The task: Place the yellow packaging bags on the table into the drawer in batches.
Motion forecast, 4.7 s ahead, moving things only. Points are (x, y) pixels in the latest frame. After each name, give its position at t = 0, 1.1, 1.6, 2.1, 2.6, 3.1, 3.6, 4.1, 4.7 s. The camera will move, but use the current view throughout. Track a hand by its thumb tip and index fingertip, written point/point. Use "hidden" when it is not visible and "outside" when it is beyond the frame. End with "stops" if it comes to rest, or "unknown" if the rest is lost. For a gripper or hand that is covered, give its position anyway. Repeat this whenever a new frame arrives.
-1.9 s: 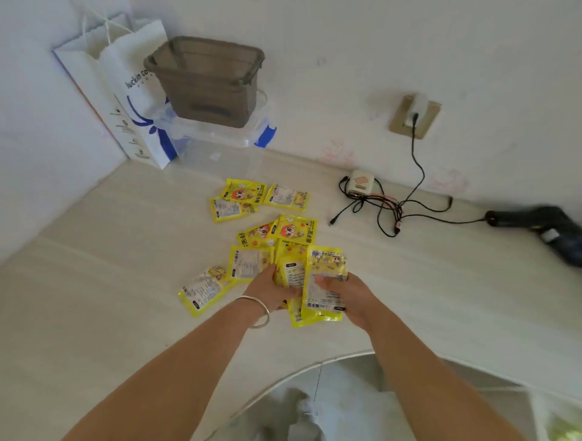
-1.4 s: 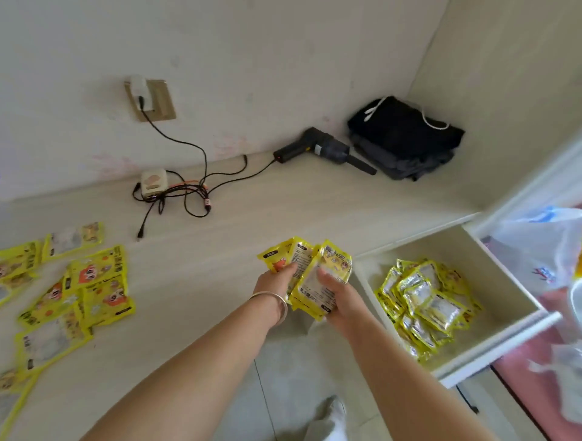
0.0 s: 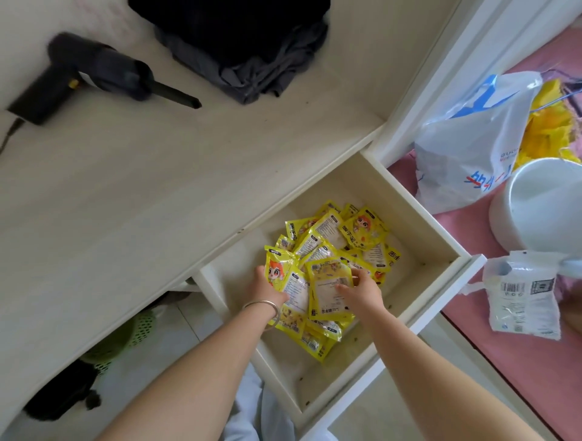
left hand: (289, 296)/(266, 271) outside outside outside outside outside outside outside outside
right hand: (337, 282)/(347, 269) outside outside outside outside outside outside outside outside

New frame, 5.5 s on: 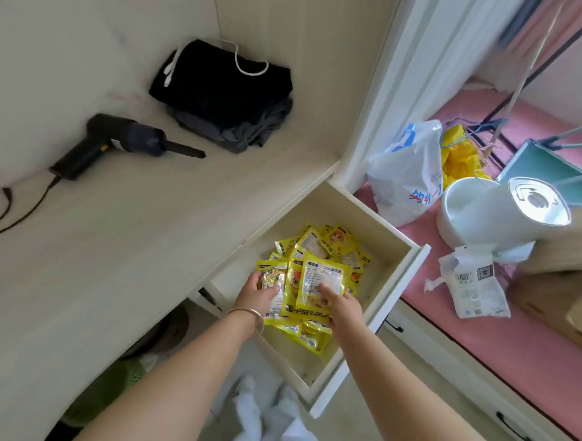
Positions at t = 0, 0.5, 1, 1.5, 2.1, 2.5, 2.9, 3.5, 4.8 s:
bunch of yellow packets: (302, 288) (305, 295) (295, 299) (288, 308) hidden hidden hidden hidden hidden
left hand: (278, 284)/(272, 275) (294, 307)/(282, 287) (281, 289)/(274, 270) (224, 278)/(225, 268) outside outside outside outside outside
right hand: (315, 285)/(321, 289) (323, 289)/(340, 300) (319, 293)/(333, 283) (258, 271)/(252, 263) (12, 387)/outside outside outside outside outside

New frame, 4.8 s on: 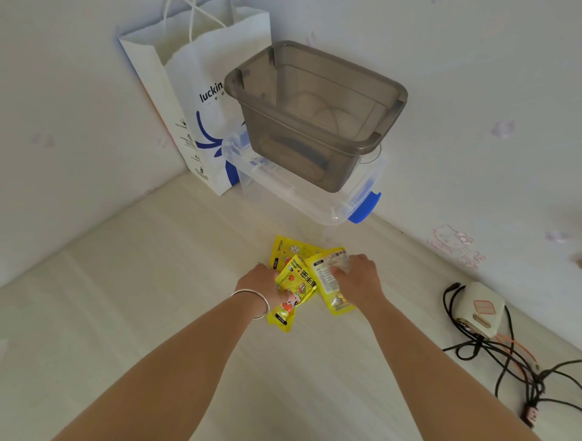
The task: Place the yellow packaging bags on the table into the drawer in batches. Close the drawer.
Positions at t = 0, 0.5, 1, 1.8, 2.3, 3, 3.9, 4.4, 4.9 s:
bunch of yellow packets: (307, 280) (293, 282) (293, 292) (402, 368) outside outside outside outside outside
left hand: (296, 293)/(276, 279) (294, 295)/(277, 280) (291, 307)/(279, 288) (388, 370)/(388, 355) outside outside outside outside outside
right hand: (334, 264)/(345, 261) (297, 261)/(303, 247) (297, 272)/(304, 265) (441, 365)/(443, 353) outside unknown

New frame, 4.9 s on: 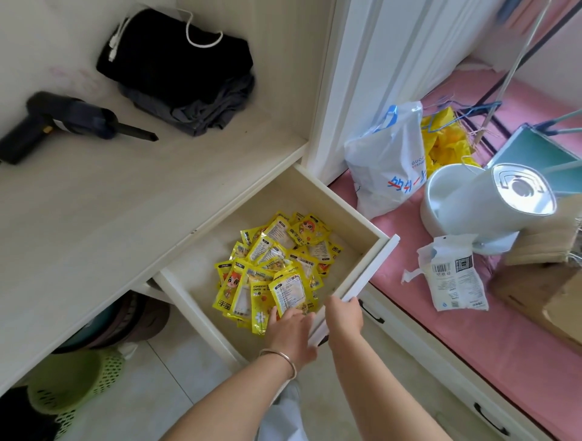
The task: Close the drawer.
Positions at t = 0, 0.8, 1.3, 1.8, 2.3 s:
white wooden drawer: (280, 273) (265, 257) (249, 238) (241, 234) (235, 226)
left hand: (312, 342)/(312, 313) (283, 314)/(285, 291) (255, 298)/(266, 279) (226, 276)/(245, 257) (213, 262)/(225, 250)
right hand: (331, 302)/(335, 302) (298, 278)/(308, 278) (260, 243)/(275, 245) (230, 205)/(263, 218) (219, 201)/(226, 217)

